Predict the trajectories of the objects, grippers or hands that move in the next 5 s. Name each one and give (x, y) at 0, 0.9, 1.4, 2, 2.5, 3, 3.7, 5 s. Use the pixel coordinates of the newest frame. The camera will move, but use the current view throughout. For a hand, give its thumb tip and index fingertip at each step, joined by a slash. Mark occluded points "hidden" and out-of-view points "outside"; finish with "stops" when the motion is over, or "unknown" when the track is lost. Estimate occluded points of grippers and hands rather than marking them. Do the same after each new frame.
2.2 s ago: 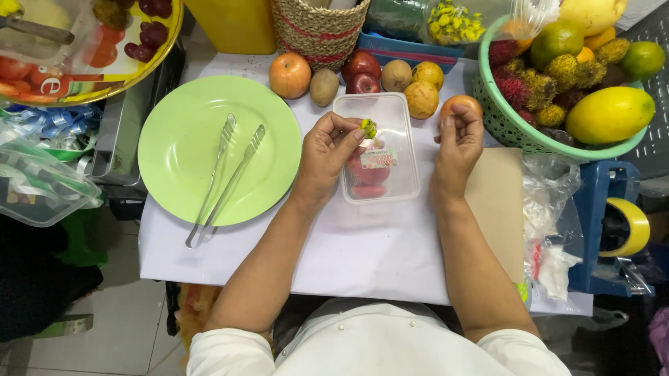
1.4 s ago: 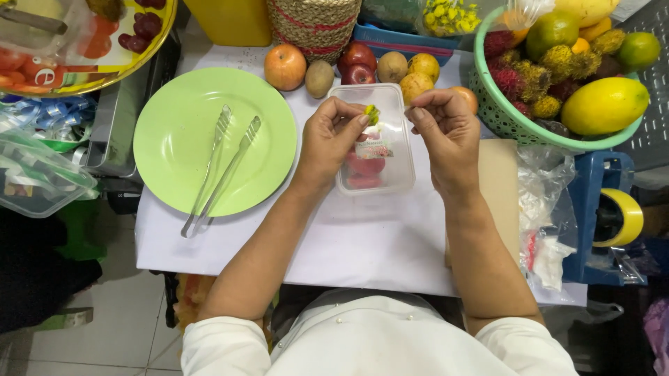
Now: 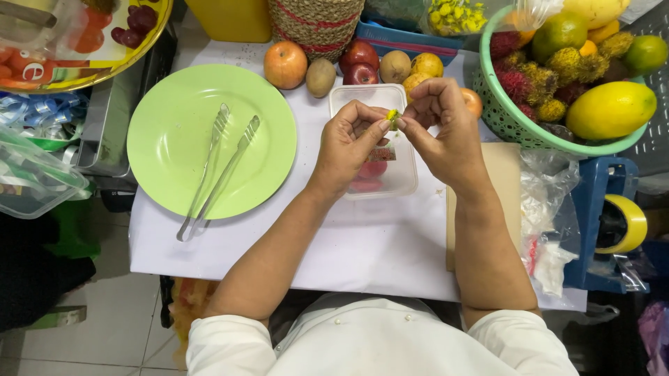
right hand: (397, 118)/(414, 95) (394, 120)/(412, 95) (407, 117)/(417, 91) (401, 119)/(415, 93) (395, 122)/(416, 88) (394, 125)/(413, 89) (404, 115)/(410, 97) (420, 101)/(422, 98)

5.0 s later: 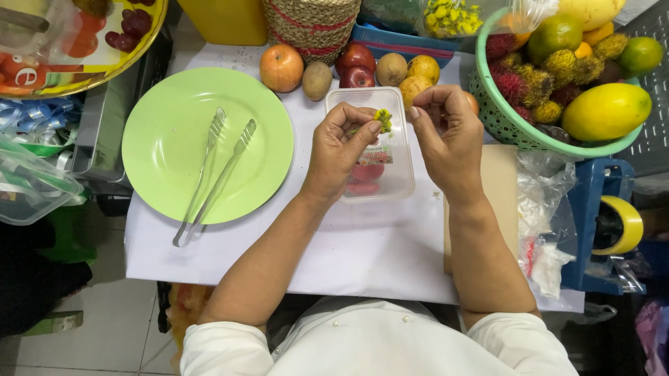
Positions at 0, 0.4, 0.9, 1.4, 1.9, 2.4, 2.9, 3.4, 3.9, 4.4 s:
right hand: (415, 105)/(417, 102) (421, 97)/(411, 105) (414, 104)/(407, 104) (402, 114)/(399, 112) (394, 119)/(397, 114) (392, 118)/(393, 115) (396, 119)/(397, 117) (394, 115)/(395, 121) stops

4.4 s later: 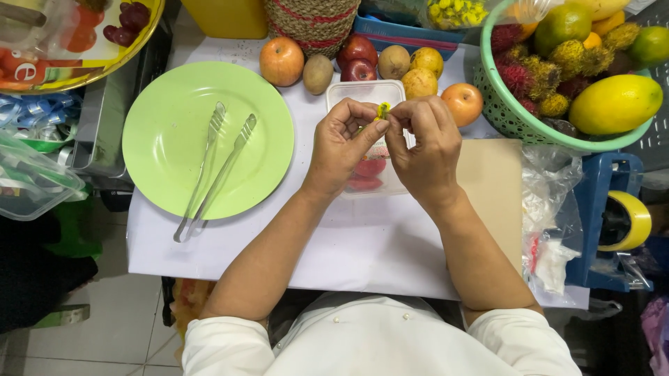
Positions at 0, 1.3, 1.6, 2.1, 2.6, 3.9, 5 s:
right hand: (395, 111)/(392, 118) (390, 114)/(389, 111) (393, 114)/(395, 113) (399, 122)/(398, 109) (392, 127)/(390, 120) (392, 129)/(389, 124) (387, 120)/(390, 115)

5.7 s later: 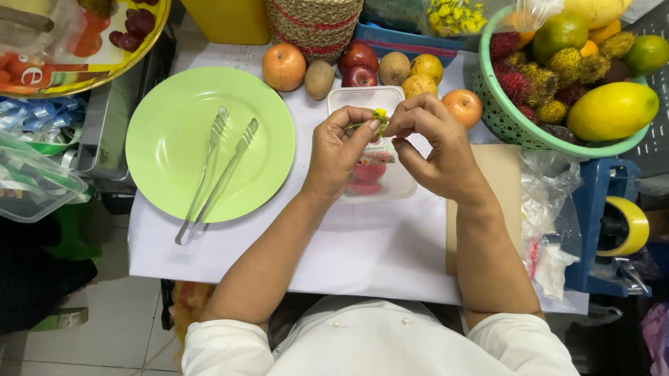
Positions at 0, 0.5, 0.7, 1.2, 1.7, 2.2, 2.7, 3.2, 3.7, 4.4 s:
small yellow flower sprig: (379, 120) (386, 122) (388, 124) (387, 123) (387, 121) (381, 116) (382, 121) (391, 125) (374, 140) (371, 144)
left hand: (375, 123)/(377, 119) (389, 131)/(389, 126) (387, 132)/(388, 126) (389, 133)/(391, 128) (378, 124)/(383, 119) (372, 117)/(380, 116) (376, 120)/(384, 123) (376, 121)/(388, 131) (364, 136)/(364, 121) (363, 145)/(364, 130)
right hand: (392, 135)/(386, 131) (391, 124)/(392, 113) (393, 125)/(393, 120) (397, 121)/(393, 125) (395, 124)/(389, 126) (385, 133)/(381, 121) (393, 124)/(383, 130) (400, 119)/(393, 116) (381, 139)/(376, 132) (374, 139)/(370, 134)

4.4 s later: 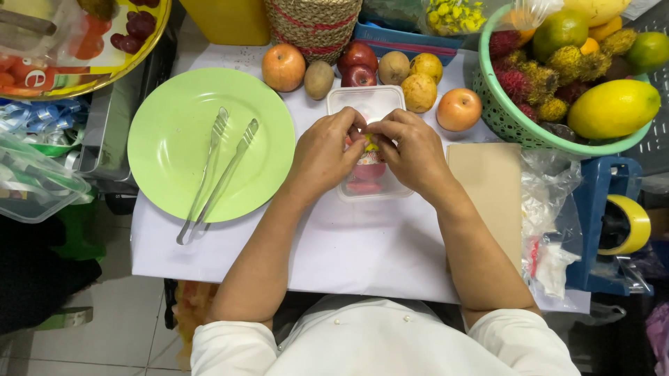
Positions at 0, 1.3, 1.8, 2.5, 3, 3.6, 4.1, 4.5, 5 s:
left hand: (362, 145)/(363, 129) (362, 144)/(360, 126) (354, 152)/(354, 151) (366, 147)/(363, 144) (366, 146)/(362, 141) stops

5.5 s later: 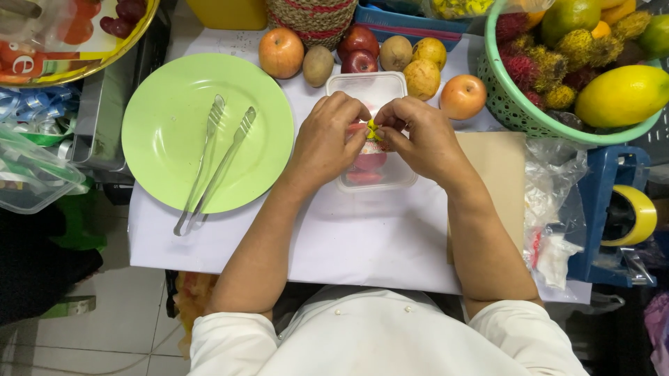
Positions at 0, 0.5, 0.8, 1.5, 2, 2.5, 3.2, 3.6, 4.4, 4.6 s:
small yellow flower sprig: (373, 131) (371, 130) (376, 122) (380, 113) (378, 112) (380, 115) (374, 111) stops
left hand: (362, 132)/(366, 122) (362, 127)/(367, 125) (369, 126)/(375, 118) (377, 128)/(378, 99) (373, 124)/(380, 102) (376, 125)/(382, 104) (374, 117)/(379, 102) (374, 116)/(377, 100) (369, 115)/(372, 105) (366, 115)/(370, 106)
right hand: (381, 133)/(379, 127) (380, 134)/(382, 127) (385, 121)/(384, 116) (389, 109)/(388, 105) (389, 106)/(385, 100) (385, 108)/(385, 103) (380, 107)/(380, 105) (387, 103)/(386, 96) (502, 142)/(503, 117) (639, 129)/(616, 105)

